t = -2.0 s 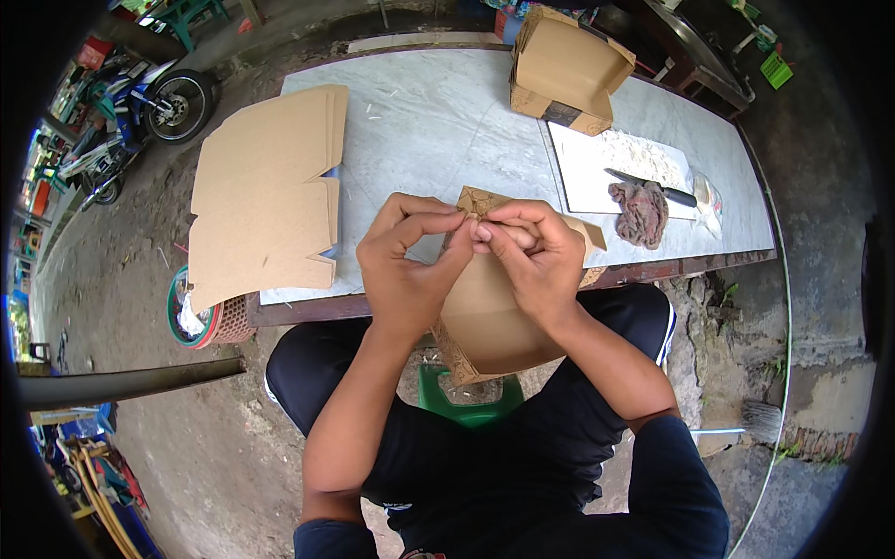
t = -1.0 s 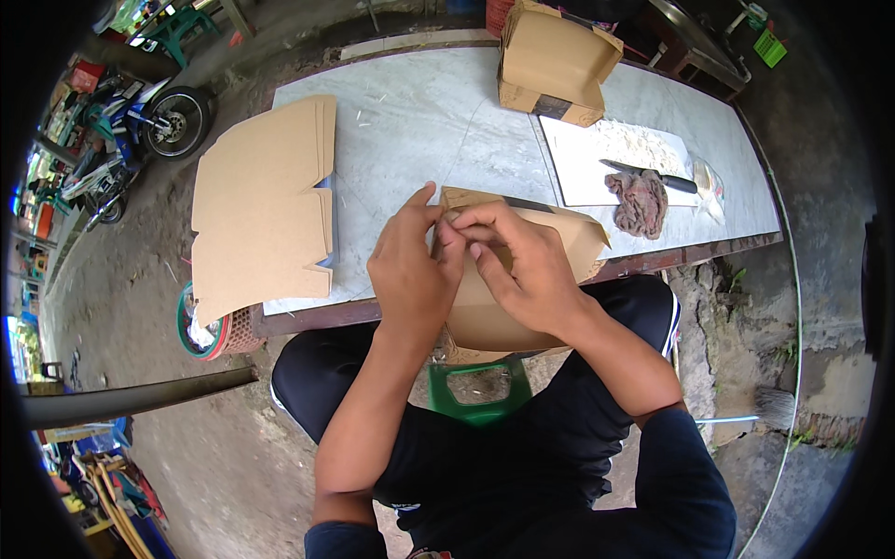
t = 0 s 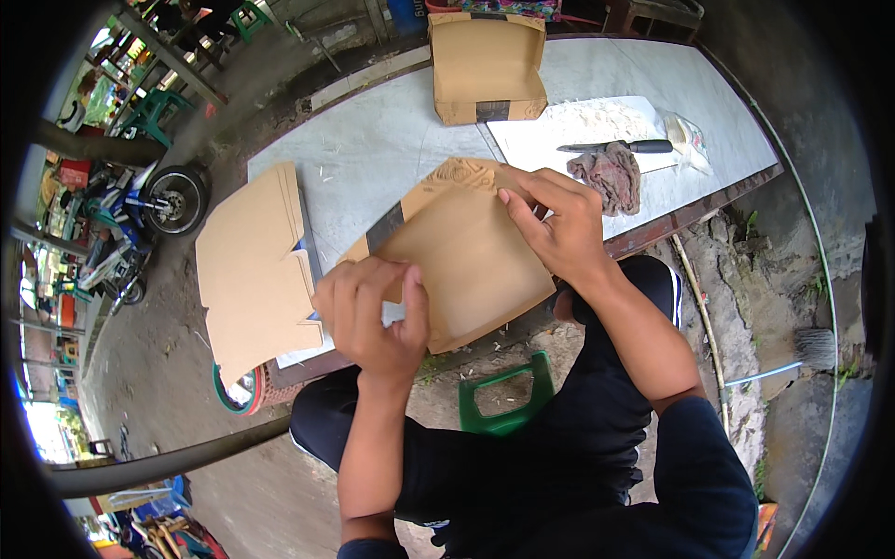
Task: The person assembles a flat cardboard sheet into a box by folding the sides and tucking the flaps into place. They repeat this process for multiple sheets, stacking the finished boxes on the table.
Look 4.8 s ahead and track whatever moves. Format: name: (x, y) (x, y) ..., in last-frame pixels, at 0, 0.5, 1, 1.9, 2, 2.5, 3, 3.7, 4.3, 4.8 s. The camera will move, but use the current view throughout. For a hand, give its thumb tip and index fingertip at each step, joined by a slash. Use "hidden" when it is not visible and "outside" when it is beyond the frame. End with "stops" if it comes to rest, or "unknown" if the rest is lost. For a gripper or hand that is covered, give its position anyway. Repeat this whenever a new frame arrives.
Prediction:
brown cardboard clamshell box: (454, 254) (450, 233) (438, 257) (428, 258) (429, 264) (436, 264) (437, 269) (442, 262) (411, 276) (409, 275)
left hand: (403, 266)/(392, 260) (408, 227)/(402, 211) (453, 239)/(446, 235) (460, 253)/(456, 244) (461, 255)/(454, 246) (462, 255)/(456, 247) (471, 260)/(463, 251) (463, 258)/(457, 246) (467, 263)/(445, 237) (465, 272)/(453, 232)
right hand: (510, 194)/(503, 172) (501, 223)/(473, 193) (470, 236)/(473, 217) (477, 244)/(468, 229) (478, 243)/(469, 230) (481, 242)/(471, 229) (485, 247)/(470, 237) (479, 253)/(472, 236) (474, 253)/(472, 234) (482, 251)/(484, 233)

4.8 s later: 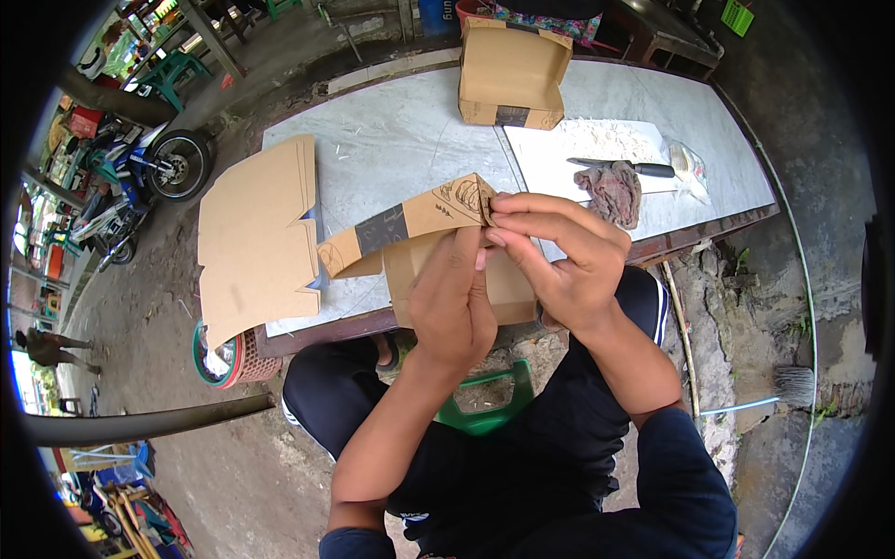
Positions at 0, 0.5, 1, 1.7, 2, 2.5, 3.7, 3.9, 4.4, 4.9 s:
brown cardboard clamshell box: (427, 246) (437, 240) (444, 237) (446, 237) (444, 244) (443, 249) (434, 187) (422, 208) (439, 215) (449, 226)
left hand: (478, 250)/(473, 211) (479, 280)/(460, 230) (414, 243)/(408, 229) (392, 230)/(402, 212) (395, 242)/(405, 215) (399, 242)/(408, 219) (407, 238)/(412, 220) (427, 268)/(421, 241) (331, 239)/(339, 195) (339, 227)/(358, 194)
right hand: (497, 233)/(502, 215) (492, 244)/(498, 228) (474, 272)/(467, 242) (458, 271)/(459, 202) (462, 273)/(457, 201) (468, 283)/(460, 208) (457, 258)/(472, 182) (498, 214)/(494, 173) (503, 201)/(493, 179) (531, 182)/(499, 179)

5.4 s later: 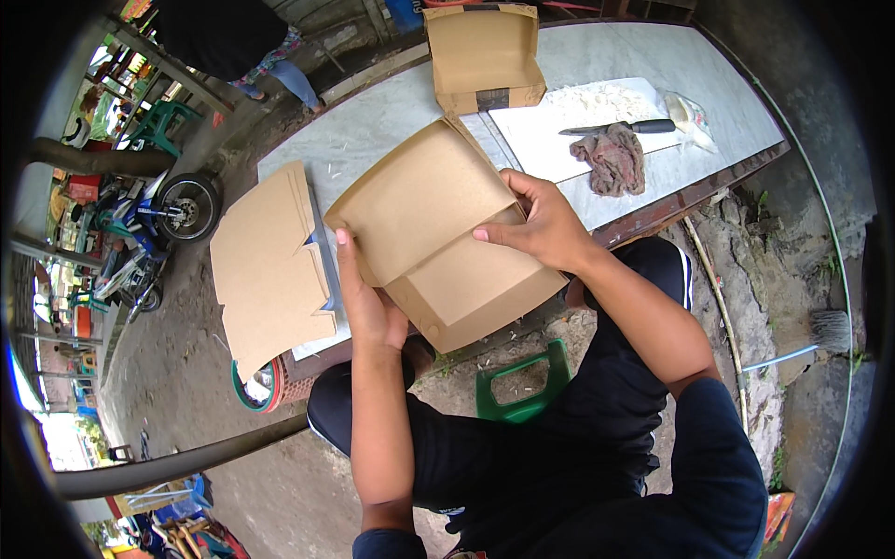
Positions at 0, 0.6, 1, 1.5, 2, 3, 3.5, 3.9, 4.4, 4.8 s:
brown cardboard clamshell box: (445, 238) (453, 231) (463, 235) (457, 246) (456, 244) (483, 132) (606, 56) (505, 88) (423, 164) (433, 163)
stack of nested cardboard boxes: (484, 60) (484, 60) (484, 60) (484, 60) (484, 60) (484, 60) (464, 68) (378, 107) (368, 153) (361, 193)
left hand: (338, 229)/(372, 212) (426, 253)/(413, 225) (430, 259)/(428, 246) (405, 266)/(422, 251) (406, 257)/(420, 244) (409, 160)/(382, 117) (434, 92)/(428, 91) (401, 162)/(393, 149) (410, 249)/(402, 230) (419, 258)/(385, 223)
right hand: (475, 231)/(478, 203) (486, 222)/(484, 168) (490, 229)/(486, 161) (504, 227)/(494, 218) (501, 223)/(497, 219) (554, 118)/(544, 104) (623, 100)/(632, 83) (565, 109)/(568, 79) (493, 167)/(490, 139) (493, 150)/(489, 134)

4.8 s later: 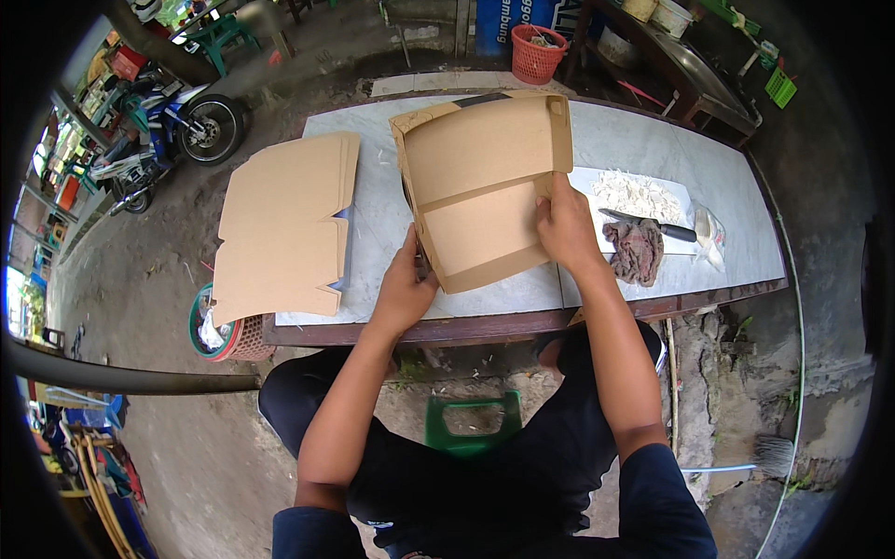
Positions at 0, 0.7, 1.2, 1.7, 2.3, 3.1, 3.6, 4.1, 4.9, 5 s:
brown cardboard clamshell box: (487, 190) (522, 188) (524, 191) (513, 200) (500, 200) (501, 207) (506, 206) (510, 199) (502, 218) (495, 217)
stack of nested cardboard boxes: (408, 189) (434, 202) (442, 180) (460, 174) (453, 176) (458, 174) (460, 175) (461, 170) (473, 169) (469, 171)
left hand: (436, 271)/(416, 225) (430, 196)/(408, 164) (428, 195)/(412, 180) (440, 233)/(409, 229) (449, 239)/(434, 242) (454, 222)/(441, 245) (456, 240)/(439, 226) (461, 237)/(448, 226) (452, 251)/(439, 231) (445, 250)/(434, 234)
right hand: (544, 201)/(547, 186) (567, 204)/(571, 176) (572, 196)/(578, 179) (564, 199)/(585, 167) (547, 193)/(548, 176) (549, 195)/(555, 184) (550, 193)/(558, 185) (562, 191)/(568, 184) (552, 197)/(558, 190) (547, 200)/(554, 192)

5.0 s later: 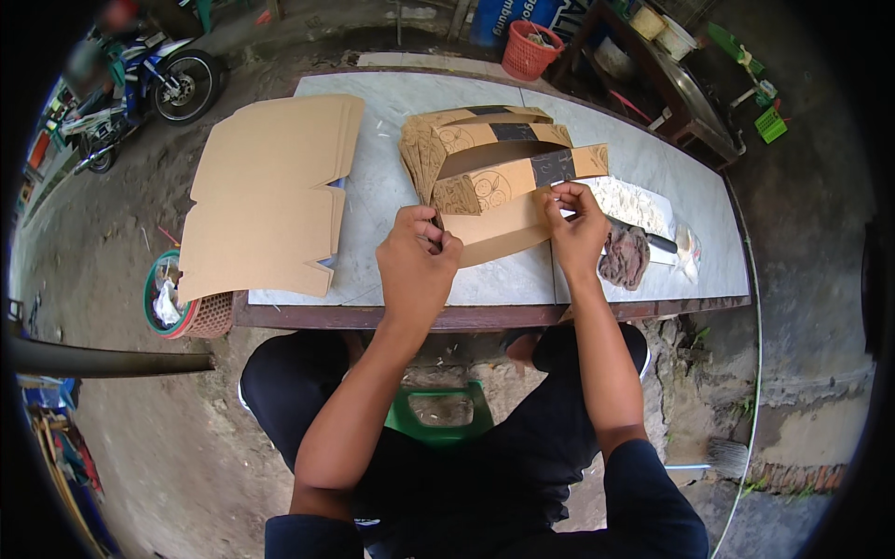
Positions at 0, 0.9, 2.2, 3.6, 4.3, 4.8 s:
brown cardboard clamshell box: (498, 207) (485, 208) (481, 201) (491, 204) (498, 213) (463, 229)
stack of nested cardboard boxes: (473, 157) (476, 150) (477, 146) (498, 145) (510, 137) (447, 129)
left hand: (445, 235)/(434, 217) (434, 225)/(416, 214) (422, 223)/(407, 207) (439, 232)/(412, 181) (437, 232)/(436, 181) (379, 232)/(383, 191)
right hand: (548, 196)/(555, 189) (539, 207)/(540, 201) (542, 211)/(540, 198) (540, 215)/(546, 200) (545, 244)/(540, 211) (570, 242)/(602, 224)

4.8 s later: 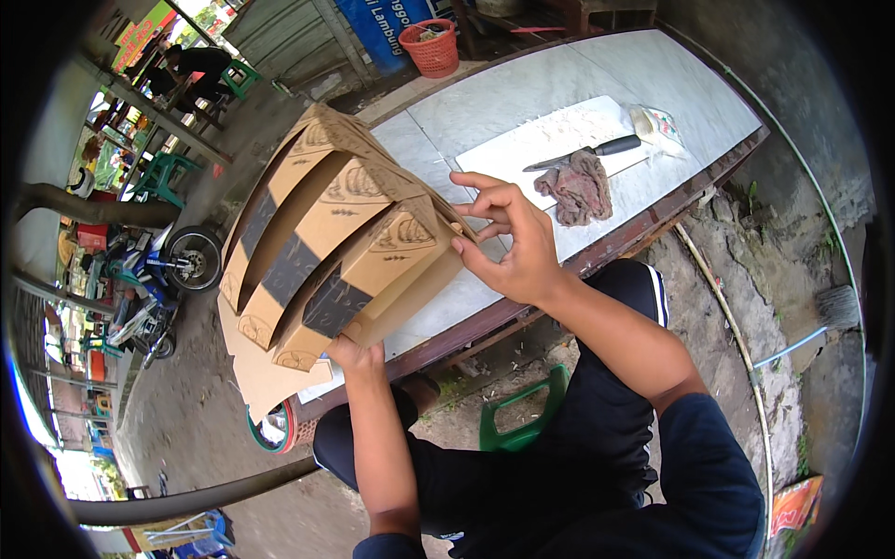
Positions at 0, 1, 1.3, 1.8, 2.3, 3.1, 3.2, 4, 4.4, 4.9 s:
brown cardboard clamshell box: (378, 286) (416, 294) (377, 321) (380, 289) (398, 251) hidden hidden hidden hidden hidden
stack of nested cardboard boxes: (315, 231) (318, 246) (295, 269) (312, 253) (344, 208) (391, 201) (396, 201) (432, 331) (429, 338) (429, 355)
right hand: (457, 243)/(470, 208) (450, 223)/(443, 195) (436, 236)/(428, 222) (447, 204)/(453, 200) (451, 211)/(450, 218) (473, 222)/(456, 237) (473, 220)/(456, 236) (482, 280)/(464, 290) (483, 284)/(471, 299) (475, 297)/(461, 308)

